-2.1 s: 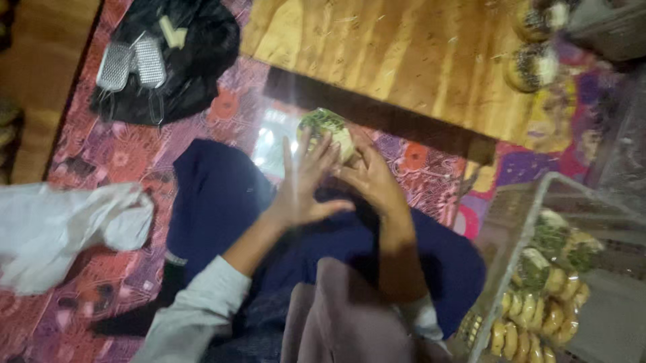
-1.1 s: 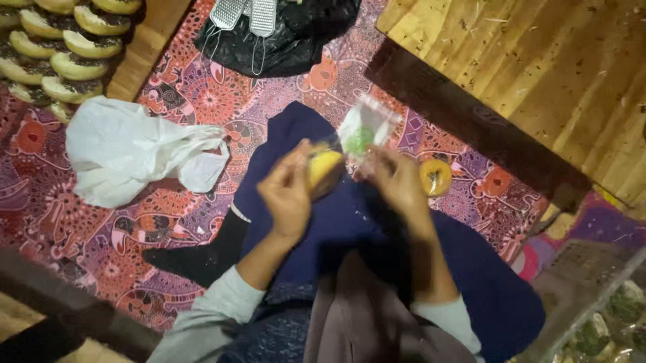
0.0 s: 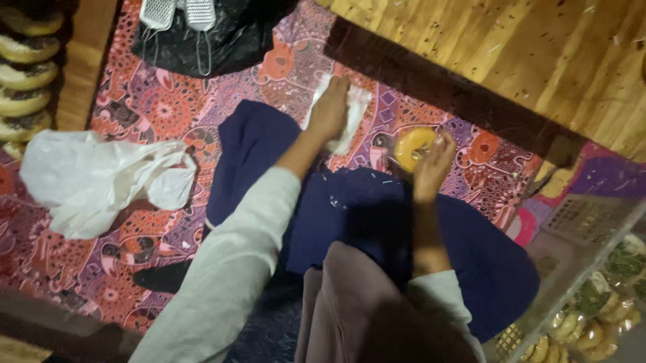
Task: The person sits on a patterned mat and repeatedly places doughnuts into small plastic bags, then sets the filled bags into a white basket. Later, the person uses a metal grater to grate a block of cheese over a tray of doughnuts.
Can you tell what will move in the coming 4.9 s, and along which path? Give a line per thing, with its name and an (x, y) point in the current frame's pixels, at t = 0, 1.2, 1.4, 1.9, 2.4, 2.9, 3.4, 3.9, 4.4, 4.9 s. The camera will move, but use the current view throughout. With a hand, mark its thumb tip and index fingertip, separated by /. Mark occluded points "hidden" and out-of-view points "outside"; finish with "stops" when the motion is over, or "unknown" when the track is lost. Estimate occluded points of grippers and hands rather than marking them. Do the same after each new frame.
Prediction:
doughnut with sprinkles and cheese: outside outside outside outside (562, 57) (537, 35) (404, 73) (295, 175) (255, 207) (271, 197)
clear bag with green logo: (338, 113) (490, 82) (518, 86) (491, 42) (500, 28) (521, 17) (397, 79) (306, 163) (274, 186) (289, 181)
left hand: (343, 111)/(344, 94) (472, 120)/(483, 97) (513, 62)/(513, 42) outside/(506, 8) (471, 21)/(509, 6) (477, 99)/(481, 79) (397, 79)/(394, 70) (288, 165)/(289, 157) (256, 155)/(263, 149) (270, 156)/(277, 150)
right hand: (431, 141)/(436, 130) (470, 108)/(502, 65) (506, 110)/(518, 86) (623, 88)/outside (506, 95)/(562, 61) (481, 78)/(538, 44) (392, 99)/(432, 66) (312, 170)/(316, 159) (279, 176)/(284, 173) (327, 131)/(327, 104)

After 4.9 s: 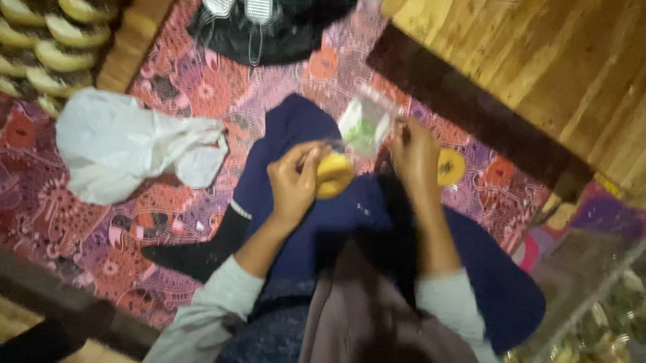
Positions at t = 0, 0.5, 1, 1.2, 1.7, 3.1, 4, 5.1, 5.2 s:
bagged doughnut with sprinkles: (448, 166) (448, 166) (448, 166) (448, 166) hidden (488, 153) (599, 227) hidden hidden
doughnut with sprinkles and cheese: (332, 173) (340, 168) (346, 175) (359, 135) (466, 164) outside hidden hidden hidden
clear bag with green logo: (332, 168) (333, 166) (338, 172) (342, 134) (455, 166) outside hidden hidden hidden
left hand: (319, 142)/(325, 137) (326, 151)/(332, 144) (320, 142)/(326, 144) (319, 147)/(318, 156) (429, 158)/(426, 158) (484, 169)/(507, 130) (618, 192)/(639, 220) (485, 157)/(485, 156) (400, 125)/(404, 119)
right hand: (375, 128)/(380, 102) (366, 165)/(373, 131) (367, 150)/(359, 148) (377, 147)/(376, 156) (462, 164)/(464, 158) outside outside (580, 202)/(635, 142) (583, 184)/(639, 127)

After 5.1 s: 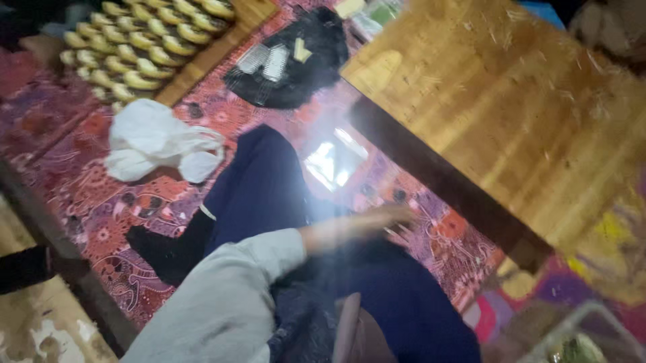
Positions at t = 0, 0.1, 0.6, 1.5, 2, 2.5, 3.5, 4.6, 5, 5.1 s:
thin stack of clear bags: (335, 159) (335, 159) (335, 159) (320, 162) (316, 157) stops
white plastic carrier bag: (156, 143) (156, 143) (133, 145) (136, 190) (149, 187) stops
wrapped pack of clear bags: (378, 14) (378, 14) (378, 14) (378, 14) (378, 14) (365, 36) (359, 38) (349, 35) stops
left hand: (407, 223)/(413, 225) (341, 183)/(349, 181) (178, 154)/(152, 126) (160, 211)/(154, 197) (298, 102)/(300, 94) (308, 115)/(309, 111) stops
right hand: (444, 252)/(474, 204) (446, 237)/(477, 193) (505, 271)/(527, 250) (320, 148)/(335, 145) (383, 0)/outside (384, 23)/(388, 19) (377, 34)/(383, 25) (372, 38)/(381, 34) stops

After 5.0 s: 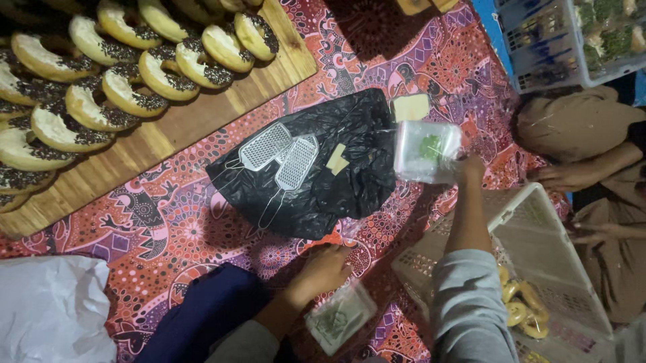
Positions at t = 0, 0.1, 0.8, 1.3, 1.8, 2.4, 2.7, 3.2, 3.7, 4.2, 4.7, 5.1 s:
thick stack of clear bags: hidden hidden (519, 159) (316, 327) outside outside outside outside outside (357, 337) (340, 328) (340, 328)
wrapped pack of clear bags: (428, 151) (428, 152) (426, 167) stops
wooden tray of doughnuts: (111, 76) (111, 76) (111, 76) (111, 76) (111, 76) (111, 76) (111, 76) (111, 76) (111, 76) (111, 76) (96, 43) (100, 45)
left hand: (350, 267)/(347, 250) (349, 267)/(347, 249) (346, 253)/(356, 245) (299, 322)/(310, 299) outside outside outside outside outside outside outside outside
right hand: (444, 158)/(457, 157) (448, 158)/(456, 156) (526, 177)/(529, 173) (353, 359)/(357, 325) outside outside outside outside outside (346, 342)/(364, 334) (111, 177)/(107, 190) (114, 173)/(115, 175)

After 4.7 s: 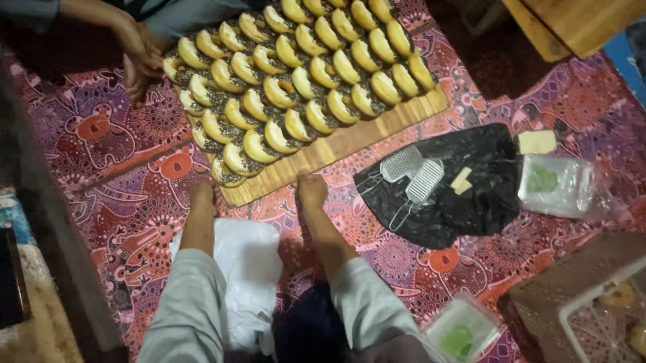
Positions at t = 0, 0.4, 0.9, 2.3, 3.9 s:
thick stack of clear bags: (460, 331) (460, 331) (460, 331) hidden (477, 307)
wooden tray of doughnuts: (301, 86) (302, 87) (348, 143) (413, 261) outside
left hand: (211, 173)/(214, 178) (214, 178)/(217, 183) (222, 113)/(229, 123) (281, 256)/(294, 253) (506, 306)/(512, 301)
right hand: (300, 168)/(296, 177) (302, 166)/(302, 167) (403, 218)/(401, 217) outside outside

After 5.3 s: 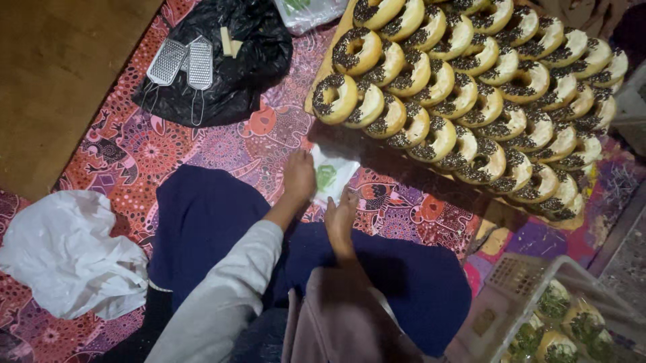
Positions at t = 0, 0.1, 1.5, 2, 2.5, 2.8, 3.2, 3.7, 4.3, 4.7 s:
thick stack of clear bags: (331, 177) (334, 177) hidden (314, 162) stops
metal hand grater: (200, 64) (200, 64) (155, 72) (210, 113) (209, 93) (210, 89) (225, 95) (276, 126) (322, 105) (318, 83)
small block of cheese: (226, 40) (226, 40) (224, 67) (268, 104) (345, 139) (328, 147) (325, 148) (306, 151) (346, 109) (376, 86)
left hand: (309, 165)/(308, 158) (323, 161)/(323, 158) (195, 123)/(193, 127) (220, 157)/(227, 166) (207, 144)/(210, 159) (200, 116)/(197, 125) (220, 111)/(225, 122) (283, 162)/(288, 162) (336, 136)/(343, 140) (337, 113)/(344, 111)
right hand: (330, 198)/(348, 184) (327, 201)/(346, 186) (235, 67)/(228, 58) (277, 120)/(267, 100) (357, 150)/(344, 139) (337, 159)/(331, 152) (336, 161)/(321, 156) (315, 155)/(318, 149) (354, 114)/(359, 107) (387, 88)/(380, 94)

